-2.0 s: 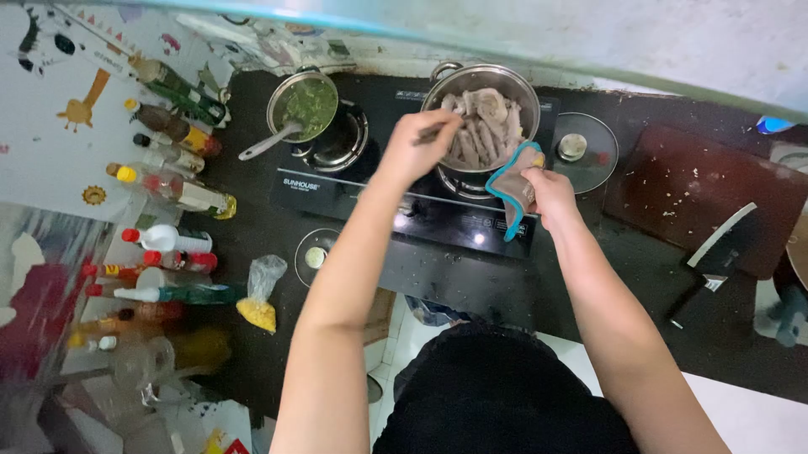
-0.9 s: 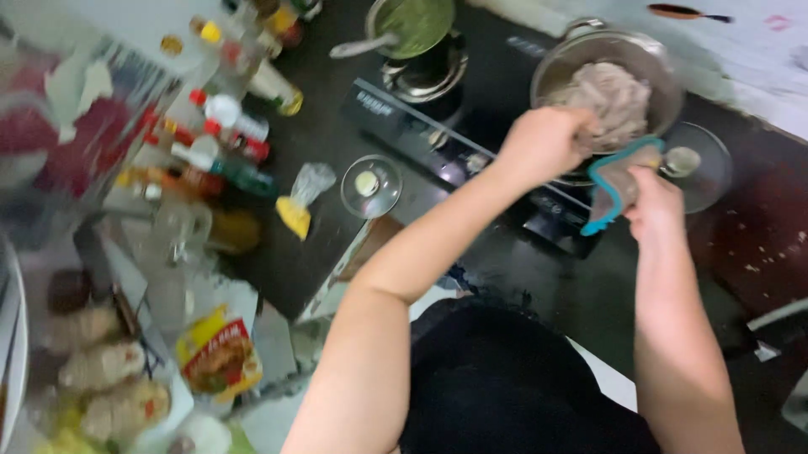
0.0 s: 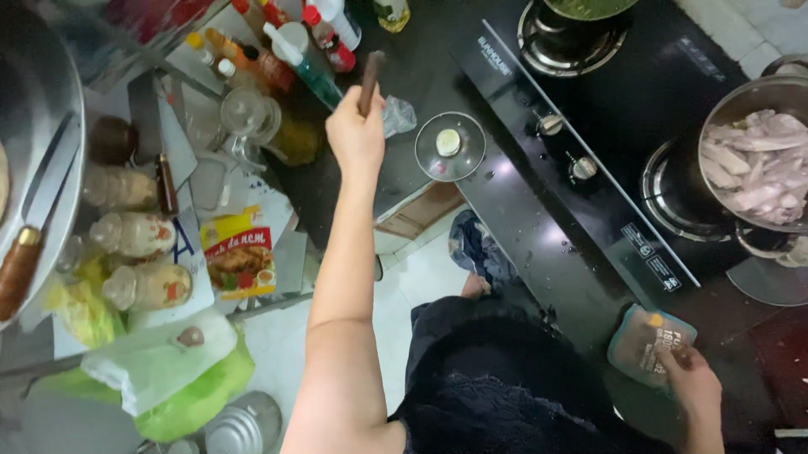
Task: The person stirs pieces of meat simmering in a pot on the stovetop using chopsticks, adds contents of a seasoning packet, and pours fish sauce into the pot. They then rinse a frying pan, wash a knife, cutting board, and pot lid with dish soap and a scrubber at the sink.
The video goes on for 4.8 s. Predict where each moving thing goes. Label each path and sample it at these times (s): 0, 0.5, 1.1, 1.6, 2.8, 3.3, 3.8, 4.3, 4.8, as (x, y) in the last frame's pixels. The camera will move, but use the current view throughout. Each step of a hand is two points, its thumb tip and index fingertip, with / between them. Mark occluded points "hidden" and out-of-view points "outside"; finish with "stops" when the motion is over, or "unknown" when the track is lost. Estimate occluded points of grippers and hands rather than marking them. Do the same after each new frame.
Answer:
long brown wooden chopsticks: (369, 88) (365, 159) (513, 287) outside outside outside outside outside outside
brown pot holder with teal trim: (650, 346) (639, 360) (650, 388) (653, 380) stops
left hand: (376, 89)/(375, 97) (403, 116)/(389, 113) (542, 228)/(533, 221) outside outside outside outside outside outside
right hand: (660, 350)/(679, 352) (657, 384)/(667, 389) (680, 435)/(697, 431) outside unknown

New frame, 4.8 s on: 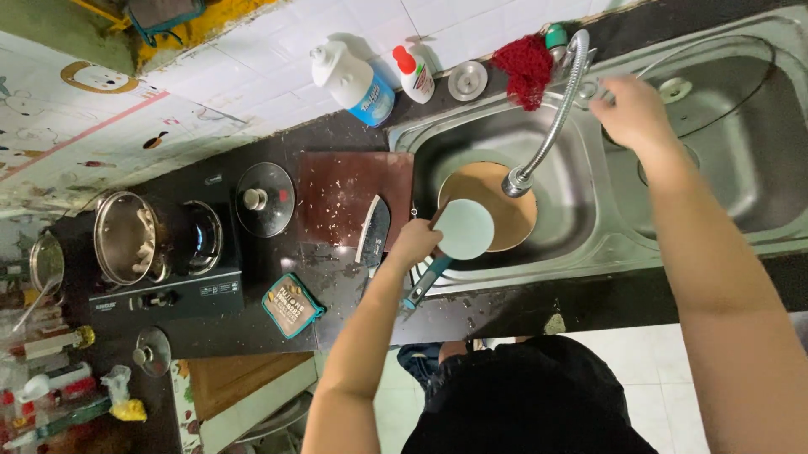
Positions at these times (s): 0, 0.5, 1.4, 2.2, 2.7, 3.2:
long brown wooden chopsticks: (436, 219) (475, 191) (478, 184) (345, 287) (123, 331) (50, 252)
small white bowl: (463, 228) (506, 198) (506, 193) (389, 238) (131, 255) (61, 198)
left hand: (441, 236)/(440, 239) (484, 207)/(483, 213) (485, 201)/(483, 207) (365, 253)/(372, 257) (115, 281)/(128, 282) (40, 204)/(40, 211)
right hand: (591, 104)/(603, 84) (585, 81)/(590, 74) (589, 74)/(588, 74) unknown

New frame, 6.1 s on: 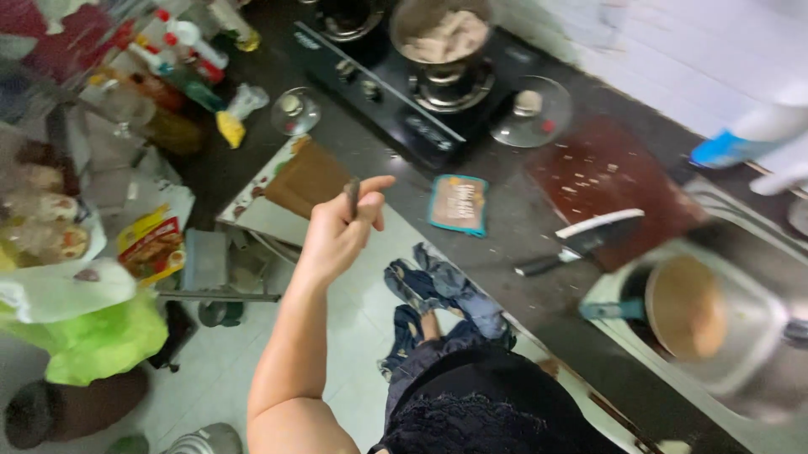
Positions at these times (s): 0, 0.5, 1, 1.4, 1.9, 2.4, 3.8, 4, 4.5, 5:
long brown wooden chopsticks: (353, 202) (290, 158) (248, 95) (233, 42) outside (396, 17) outside outside outside outside
brown pot holder with teal trim: (458, 204) (458, 204) (465, 179) (478, 195) (493, 121) (484, 101) (469, 94) stops
left hand: (377, 194)/(389, 184) (307, 148)/(314, 131) (263, 72)/(270, 69) (238, 22)/(246, 16) outside (401, 30)/(404, 22) outside outside outside outside

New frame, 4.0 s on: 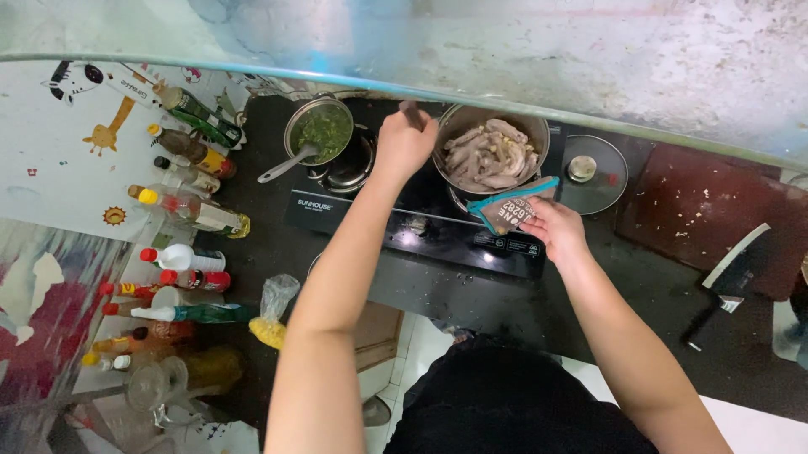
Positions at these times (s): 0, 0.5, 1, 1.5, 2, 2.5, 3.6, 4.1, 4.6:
long brown wooden chopsticks: (419, 124) (435, 154) (460, 161) (471, 174) (423, 157) (444, 163) (411, 147) (448, 180) (397, 234)
brown pot holder with teal trim: (511, 207) (512, 206) (511, 206) (515, 204) (506, 208) (506, 209) (504, 214) (503, 213) (568, 293)
left hand: (434, 119)/(429, 124) (428, 145)/(435, 145) (482, 168)/(483, 166) (483, 169)/(489, 164) (433, 149)/(434, 145) (455, 163)/(459, 157) (431, 142)/(432, 140) (459, 173)/(464, 166) (408, 252)/(405, 243)
right hand: (535, 199)/(531, 201) (533, 198)/(527, 201) (533, 199)/(525, 202) (536, 197)/(529, 199) (528, 199)/(524, 202) (528, 200)/(522, 203) (525, 204)/(524, 211) (522, 201)/(523, 207) (576, 286)/(583, 280)

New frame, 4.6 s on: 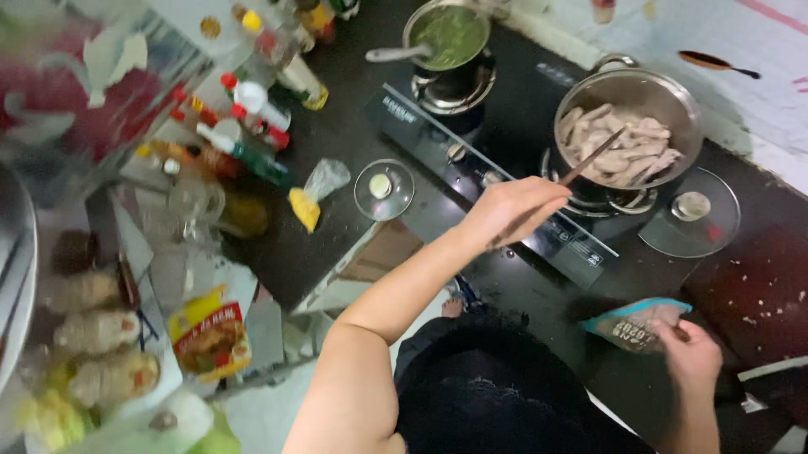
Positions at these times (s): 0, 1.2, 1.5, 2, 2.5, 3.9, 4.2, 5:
long brown wooden chopsticks: (564, 180) (519, 250) (490, 220) (458, 227) (539, 269) (540, 272) (562, 275) (639, 306)
brown pot holder with teal trim: (635, 324) (641, 349) stops
clear plastic bag of yellow pieces: (314, 195) (314, 195) (324, 213) (426, 260) (515, 305) (518, 296) (522, 294) (572, 294)
left hand: (563, 205)/(568, 194) (341, 184)/(304, 167) (312, 190)/(310, 192) (424, 233)/(430, 231) (525, 272)/(527, 270) (531, 304)/(525, 302) (520, 294)/(515, 291) (587, 282)/(586, 282)
right hand: (655, 323)/(663, 321) (499, 256)/(489, 252) (477, 249)/(473, 247) (454, 258)/(461, 249) (526, 301)/(527, 307) (547, 302)/(552, 295) (554, 309)/(553, 306) (620, 307)/(602, 288)

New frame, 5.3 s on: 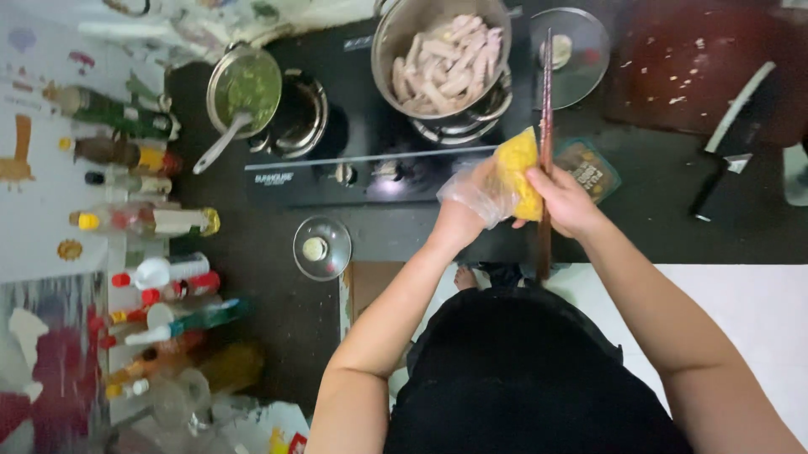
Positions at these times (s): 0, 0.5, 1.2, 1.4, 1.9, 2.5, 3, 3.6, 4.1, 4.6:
long brown wooden chopsticks: (545, 158) (574, 162) (605, 116) (615, 118) (604, 85) (606, 84) (628, 95) (639, 93) (658, 75) (621, 94)
clear plastic bag of yellow pieces: (505, 183) (533, 162) (564, 133) (574, 121) (557, 54) (581, 35) (613, 54) (610, 48) (611, 48) (596, 57)
left hand: (520, 195)/(512, 161) (553, 171)/(552, 123) (581, 130)/(575, 102) (582, 123)/(586, 89) (515, 46)/(514, 27) (443, 5)/(441, 3) outside (463, 7)/(457, 7) (457, 46)/(466, 26) (560, 57)/(574, 50)
right hand: (532, 171)/(514, 167) (574, 143)/(541, 146) (590, 120)/(567, 115) (608, 107)/(577, 104) (608, 50)/(569, 50) (635, 18)/(591, 19) (653, 36)/(614, 35) (659, 42)/(620, 40) (662, 47)/(623, 44) (632, 44)/(587, 47)

